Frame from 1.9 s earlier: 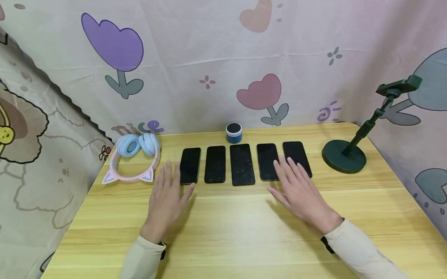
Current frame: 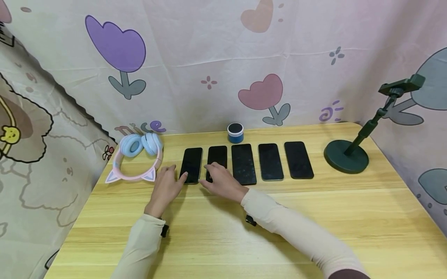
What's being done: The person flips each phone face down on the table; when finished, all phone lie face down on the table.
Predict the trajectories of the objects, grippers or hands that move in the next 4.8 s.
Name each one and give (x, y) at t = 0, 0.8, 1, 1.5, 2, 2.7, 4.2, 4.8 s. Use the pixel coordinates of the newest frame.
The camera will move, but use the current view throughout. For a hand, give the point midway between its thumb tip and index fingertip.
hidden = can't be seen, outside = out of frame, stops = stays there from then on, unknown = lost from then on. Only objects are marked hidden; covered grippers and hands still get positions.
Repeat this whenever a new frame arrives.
left hand: (174, 170) (177, 174) (177, 174) (180, 175) (178, 175) (174, 170) (178, 165) (182, 166)
right hand: (197, 174) (193, 176) (191, 176) (190, 175) (189, 176) (185, 173) (179, 165) (180, 163)

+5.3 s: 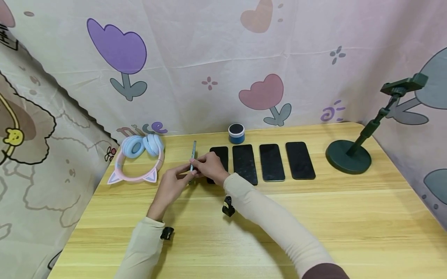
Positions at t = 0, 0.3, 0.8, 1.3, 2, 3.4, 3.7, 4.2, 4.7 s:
left hand: (189, 168) (191, 169) (191, 174) (189, 176) (186, 177) (201, 168) (204, 171) stops
right hand: (184, 164) (187, 164) (191, 166) (190, 170) (193, 172) (221, 167) (221, 169) stops

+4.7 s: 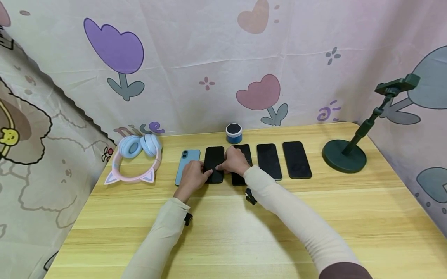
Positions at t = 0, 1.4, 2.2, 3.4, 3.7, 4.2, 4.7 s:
left hand: (204, 171) (199, 165) (198, 163) (203, 163) (206, 167) (207, 168) (210, 169)
right hand: (215, 169) (209, 164) (205, 163) (201, 161) (202, 159) (203, 159) (205, 158)

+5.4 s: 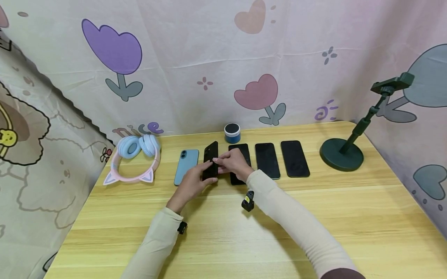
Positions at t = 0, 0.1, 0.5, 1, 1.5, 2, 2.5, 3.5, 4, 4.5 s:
left hand: (210, 171) (210, 171) (211, 174) (209, 174) (211, 170) (220, 169) (226, 172) (230, 173) (228, 172) (226, 165)
right hand: (209, 161) (209, 162) (211, 164) (213, 165) (221, 161) (238, 158) (244, 166) (241, 167) (240, 167) (236, 166)

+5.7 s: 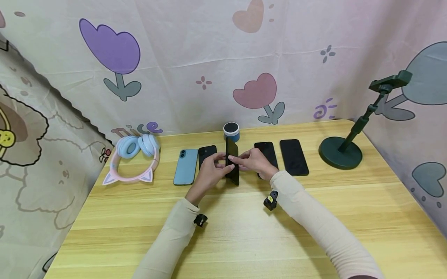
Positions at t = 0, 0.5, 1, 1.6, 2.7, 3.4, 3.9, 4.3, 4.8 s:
left hand: (226, 160) (227, 159) (230, 160) (231, 163) (233, 170) (235, 173) (234, 172) (237, 170) (248, 170)
right hand: (228, 161) (227, 160) (226, 159) (226, 158) (232, 159) (236, 162) (240, 163) (247, 160) (262, 158)

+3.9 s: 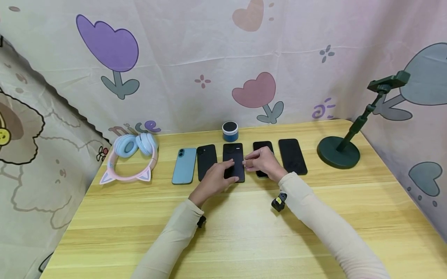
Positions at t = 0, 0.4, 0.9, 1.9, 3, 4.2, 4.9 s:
left hand: (233, 171) (236, 169) (247, 169) (256, 174) (255, 169) (249, 164) (249, 162)
right hand: (239, 162) (246, 159) (261, 158) (269, 159) (266, 158) (259, 158) (257, 157)

